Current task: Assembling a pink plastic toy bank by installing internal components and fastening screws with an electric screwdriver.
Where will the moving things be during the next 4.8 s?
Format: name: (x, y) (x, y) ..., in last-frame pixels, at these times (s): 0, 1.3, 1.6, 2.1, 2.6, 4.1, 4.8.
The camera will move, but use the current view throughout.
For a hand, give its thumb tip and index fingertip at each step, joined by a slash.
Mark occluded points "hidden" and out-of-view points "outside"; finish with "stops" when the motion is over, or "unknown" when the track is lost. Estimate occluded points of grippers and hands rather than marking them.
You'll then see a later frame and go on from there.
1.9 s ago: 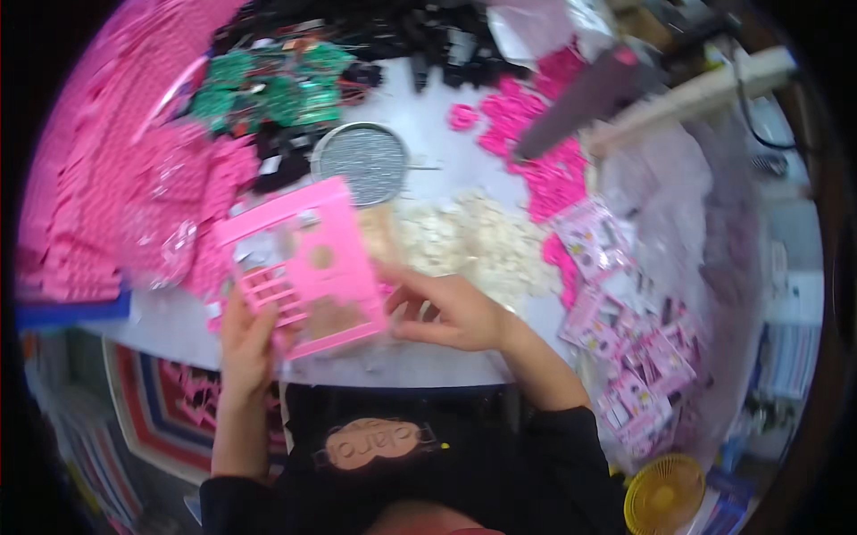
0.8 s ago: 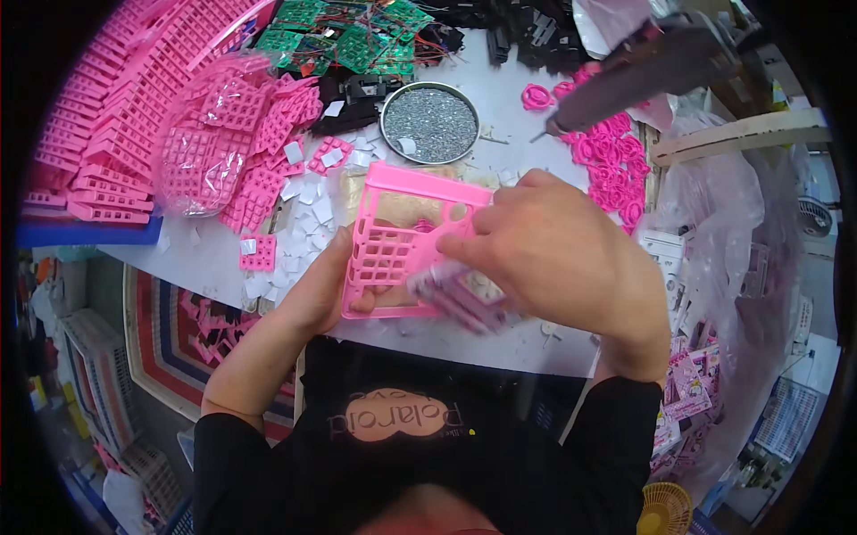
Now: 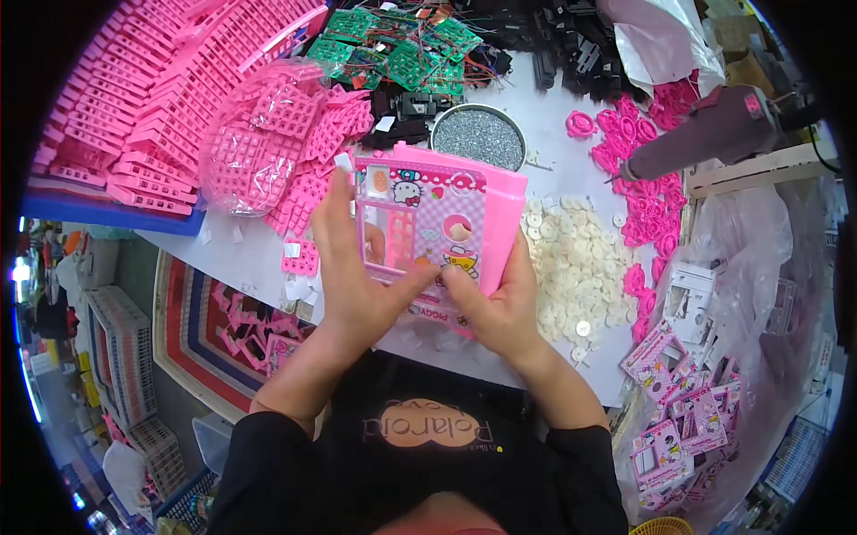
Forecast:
pink plastic toy bank panel: (439, 243) (420, 231) (419, 238) (428, 202) (441, 260) (440, 248) (440, 248)
printed Hello Kitty face card: (420, 241) (407, 246) (411, 254) (423, 216) hidden hidden hidden
left hand: (402, 261)/(332, 175) (344, 213)/(368, 208) (342, 198)/(369, 207) (348, 214)/(357, 229) (384, 269)/(413, 248) (451, 127)/(446, 112) (443, 300)/(458, 264)
right hand: (445, 273)/(473, 207) (454, 315)/(452, 233) (455, 308)/(450, 241) (462, 272)/(457, 223) (506, 264)/(492, 227) (490, 263)/(492, 218) (503, 253)/(509, 214)

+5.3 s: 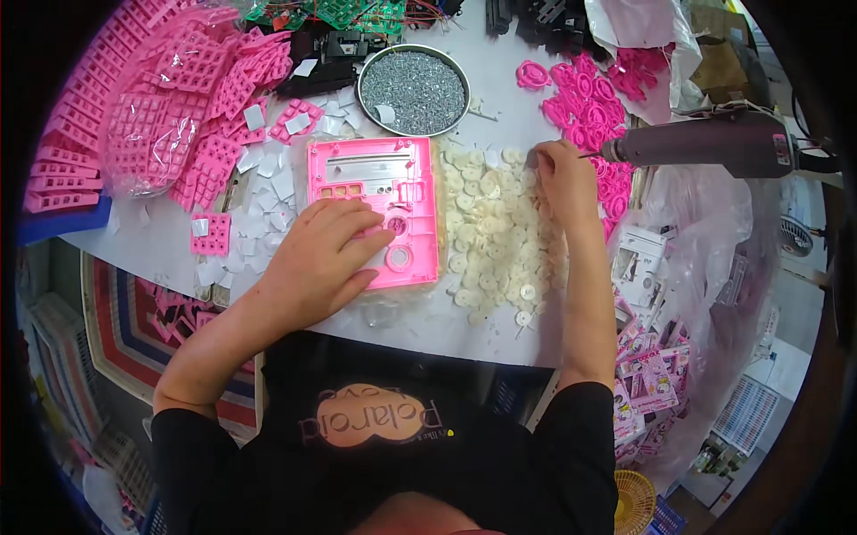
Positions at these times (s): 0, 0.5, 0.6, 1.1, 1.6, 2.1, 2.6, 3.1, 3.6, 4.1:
electric screwdriver: (703, 144) (703, 144) (703, 144) (703, 144) (703, 144) (703, 144) (703, 144) (655, 164) (616, 272) (543, 229)
small white plastic disc: hidden (392, 292) (384, 287) (388, 254) (391, 226) stops
left hand: (365, 268)/(387, 232) (393, 305)/(383, 306) (388, 306)/(380, 300) (369, 272)/(373, 238) (363, 273)/(372, 240) (376, 176)/(381, 143) (416, 95)/(411, 91) (413, 153)/(411, 145) (402, 266)/(404, 257) (391, 258)/(389, 243)
right hand: (540, 159)/(539, 149) (403, 303)/(409, 287) (400, 292)/(404, 278) (405, 221)/(412, 213) (409, 220)/(415, 212) (411, 221)/(412, 212) (437, 202)/(443, 178) (578, 195)/(566, 88) (507, 319)/(520, 240) (409, 225)/(436, 201)

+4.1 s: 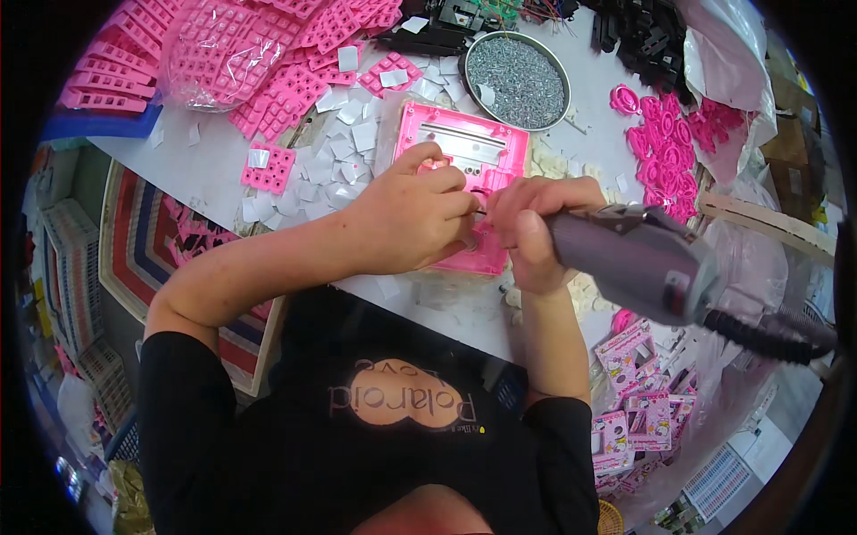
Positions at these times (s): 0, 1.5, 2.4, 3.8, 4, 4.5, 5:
electric screwdriver: (616, 254) (729, 231) (772, 127) stops
brown-backed circuit board with wires: hidden hidden hidden hidden (443, 90) (364, 145) (360, 157)
small white paper square: hidden hidden hidden hidden hidden (556, 199) (504, 189)
left hand: (460, 240)/(463, 224) (338, 22)/(328, 4) (353, 198)/(365, 186) outside (403, 108)/(411, 97) (366, 182)/(399, 156) (353, 174)/(393, 152)
right hand: (512, 216)/(540, 199) (687, 200)/(721, 187) (440, 174)/(443, 160) (463, 215)/(456, 142) (512, 105)/(453, 89) (468, 162)/(453, 140) (506, 158)/(486, 162)

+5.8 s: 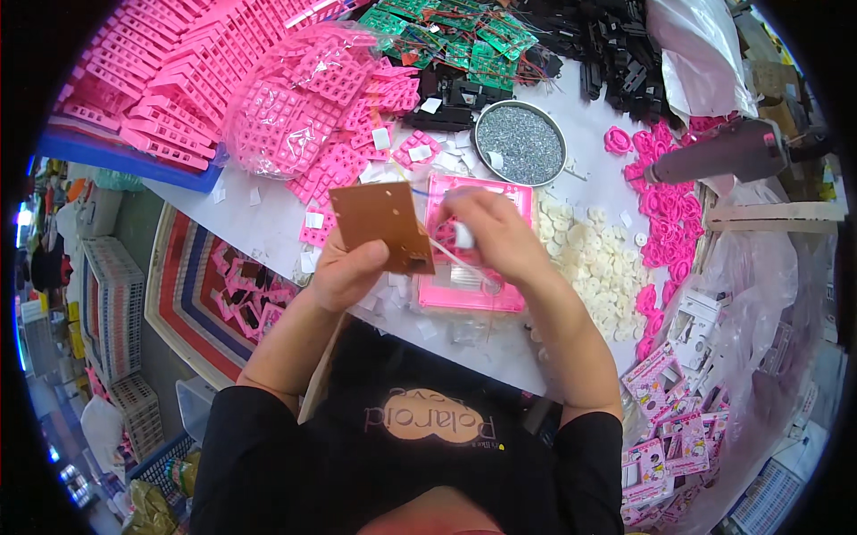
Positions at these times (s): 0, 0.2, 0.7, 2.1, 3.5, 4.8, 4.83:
brown-backed circuit board with wires: (382, 229) (356, 204) (436, 284) (425, 265) (438, 343) (494, 274) (485, 274)
left hand: (375, 243)/(409, 220) (346, 220)/(376, 204) (419, 301)/(456, 292) (413, 281)/(436, 244) (435, 353)/(459, 343) (414, 278)/(432, 218) (406, 267)/(419, 211)
right hand: (452, 197)/(443, 219) (561, 208)/(530, 205) (540, 327)/(527, 286) (452, 306)/(450, 262) (447, 335)/(433, 306) (498, 266)/(495, 254) (490, 261)/(488, 251)

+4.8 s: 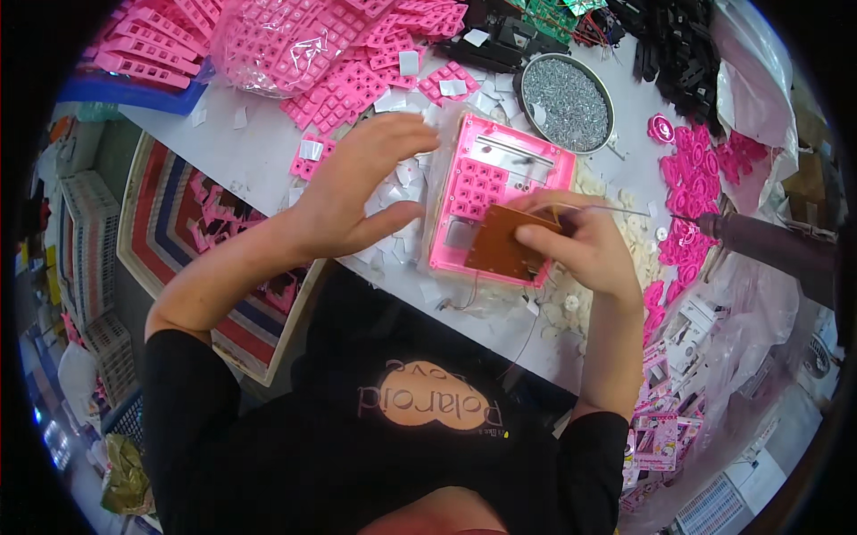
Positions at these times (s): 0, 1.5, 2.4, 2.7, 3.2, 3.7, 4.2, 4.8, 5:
electric screwdriver: (777, 246) (777, 246) (777, 246) (777, 246) (777, 246) (777, 246) (777, 246) (661, 238) (652, 234)
brown-backed circuit board with wires: (512, 243) (486, 193) (486, 190) (486, 191) (480, 193) (484, 193) (488, 196) (491, 189) (489, 188)
left hand: (420, 221)/(448, 157) (433, 237)/(460, 201) (424, 246)/(465, 208) (431, 231)/(464, 209) (558, 85)/(555, 78) (554, 106)/(540, 100) (476, 227)/(470, 218) stops
right hand: (522, 230)/(517, 216) (498, 176)/(514, 136) (463, 258)/(482, 203) (466, 256)/(479, 201) (461, 252)/(476, 202) (467, 252)/(481, 202) (789, 225)/(794, 192) (556, 227)/(591, 133) (551, 219)/(578, 134)

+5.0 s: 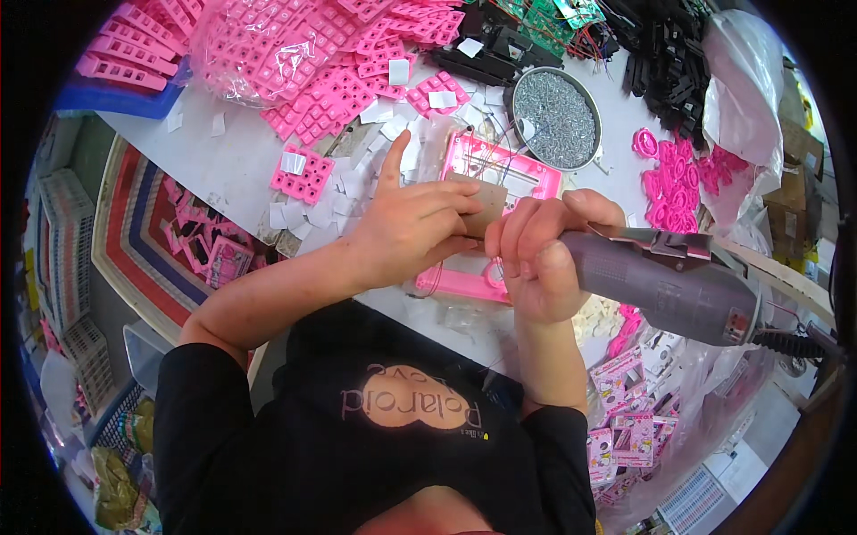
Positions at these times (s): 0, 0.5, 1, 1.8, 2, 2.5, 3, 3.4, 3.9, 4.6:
electric screwdriver: (643, 281) (679, 274) (641, 244) (689, 315) (671, 287) (623, 295) (662, 315) (667, 323) (631, 209) (722, 228)
left hand: (463, 241)/(455, 231) (461, 241)/(444, 231) (464, 244)/(456, 231) (529, 201)/(530, 186) (535, 96)/(537, 91) (566, 100)/(549, 84) (452, 237)/(448, 223) (456, 255)/(453, 244) (434, 277)/(440, 246) (426, 308)/(439, 286)
right hand: (545, 255)/(578, 171) (582, 221)/(615, 177) (529, 189)/(558, 172) (629, 304)/(659, 228) (588, 261)/(618, 191) (499, 264)/(530, 224) (543, 305)/(578, 225) (564, 327)/(593, 243) (494, 165)/(522, 130) (613, 188)/(654, 128)

